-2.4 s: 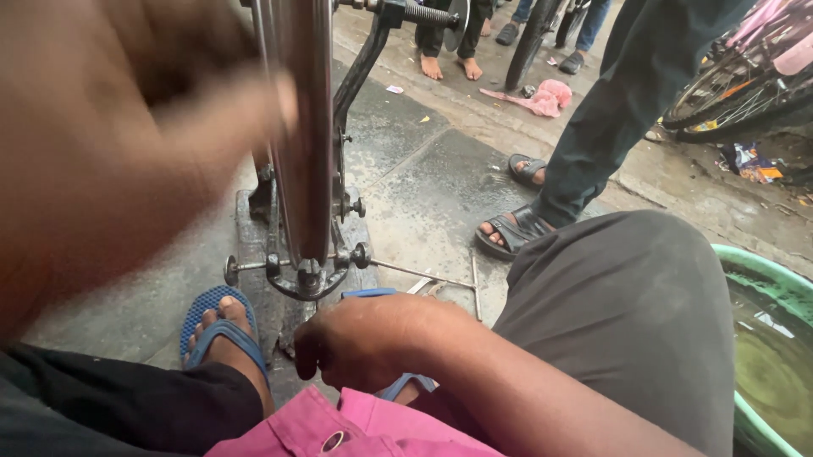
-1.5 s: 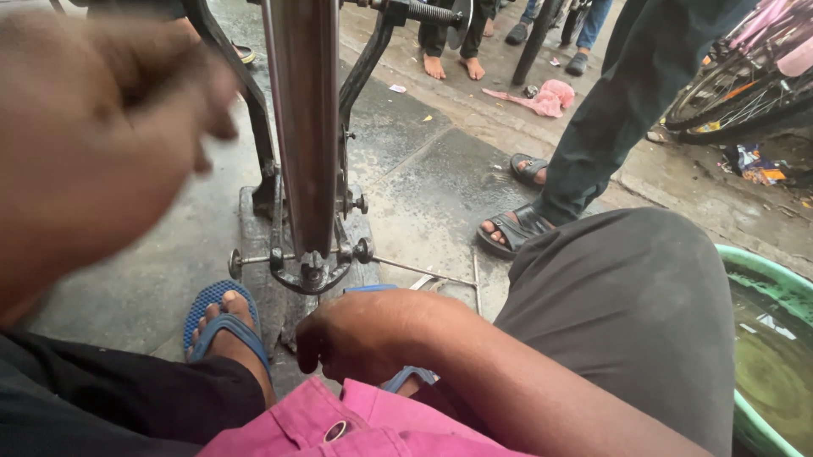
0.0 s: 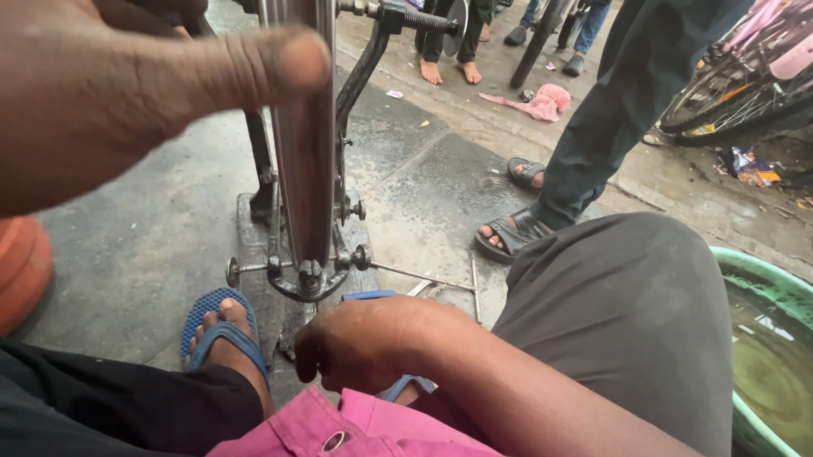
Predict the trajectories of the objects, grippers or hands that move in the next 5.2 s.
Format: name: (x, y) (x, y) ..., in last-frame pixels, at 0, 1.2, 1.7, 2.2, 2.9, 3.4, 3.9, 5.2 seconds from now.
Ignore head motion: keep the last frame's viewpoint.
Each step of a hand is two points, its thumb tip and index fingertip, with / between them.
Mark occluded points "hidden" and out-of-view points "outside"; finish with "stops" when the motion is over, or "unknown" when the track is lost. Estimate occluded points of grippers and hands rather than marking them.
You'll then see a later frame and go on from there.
bicycle wheel with rusty rim: (304, 133) (303, 139) (308, 137) (267, 137) (248, 151) (261, 148) (244, 151) (254, 158)
round metal spoke key: hidden hidden hidden hidden hidden (371, 173) hidden (324, 222)
left hand: (309, 145)/(257, 109) (290, 73)/(278, 97) (250, 137)/(263, 140) (302, 174)/(301, 169) (292, 156)/(278, 167) (299, 157)/(299, 164) (292, 136)/(296, 160) (289, 109)/(288, 139)
right hand: (332, 388)/(309, 380) (332, 387)/(309, 380) (330, 381)/(300, 376) (332, 371)/(305, 367) (346, 360)/(311, 359) (373, 185)/(355, 182) (409, 61)/(394, 61) (330, 214)/(321, 206)

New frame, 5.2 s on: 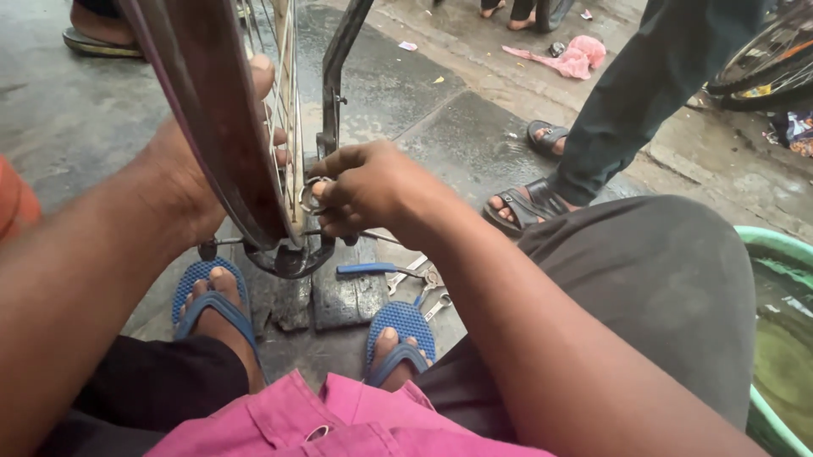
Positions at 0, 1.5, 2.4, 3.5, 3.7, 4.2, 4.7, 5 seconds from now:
bicycle wheel with rusty rim: (229, 121) (241, 111) (240, 114) (230, 123) (232, 131) (235, 134) (250, 126) (256, 126)
round metal spoke key: (315, 194) (294, 173) hidden (324, 181) (302, 199) (294, 191) (304, 181) (309, 175)
left hand: (264, 61)/(271, 98) (237, 69)/(266, 99) (228, 64)/(263, 94) outside/(255, 62) outside/(238, 45) outside/(231, 49) (206, 155)/(222, 174) (219, 191)/(233, 207)
right hand: (320, 186)/(313, 176) (309, 157)/(269, 151) (294, 150)/(281, 167) (339, 187)/(321, 156) (306, 214)/(288, 188) (307, 197)/(289, 175) (286, 184)/(282, 197) (280, 198)/(287, 204)

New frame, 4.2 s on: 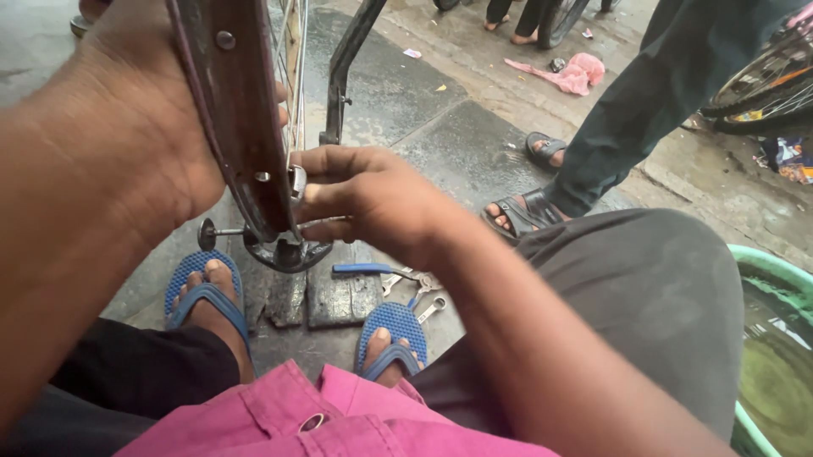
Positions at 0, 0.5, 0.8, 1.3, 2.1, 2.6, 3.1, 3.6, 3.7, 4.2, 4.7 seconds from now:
bicycle wheel with rusty rim: (244, 121) (254, 115) (260, 116) (252, 120) (260, 117) (267, 112) (286, 99) (296, 116) (302, 118) (265, 122) (257, 132)
round metal spoke key: (296, 183) (306, 173) (312, 167) (322, 158) hidden hidden (272, 243) (289, 274) stops
thin metal spoke: hidden hidden hidden hidden hidden hidden (180, 14) hidden hidden hidden (312, 299)
left hand: outside/(245, 36) (207, 142)/(223, 162) (219, 179)/(232, 196) (219, 13)/(234, 57) (264, 76)/(266, 104) (322, 211)/(319, 207) (309, 187)/(289, 195) (311, 183)/(291, 173) (312, 185)/(305, 178) (294, 184)/(285, 169) (301, 191)/(299, 197)
right hand: (311, 189)/(293, 166) (291, 174)/(286, 187) (283, 189)/(290, 195) (321, 173)/(321, 165) (296, 201)/(290, 193) (289, 204)/(295, 211) (344, 205)/(338, 200) (322, 194)/(321, 194) (325, 189)/(327, 190) (318, 266)/(320, 244) (335, 366)/(350, 359)

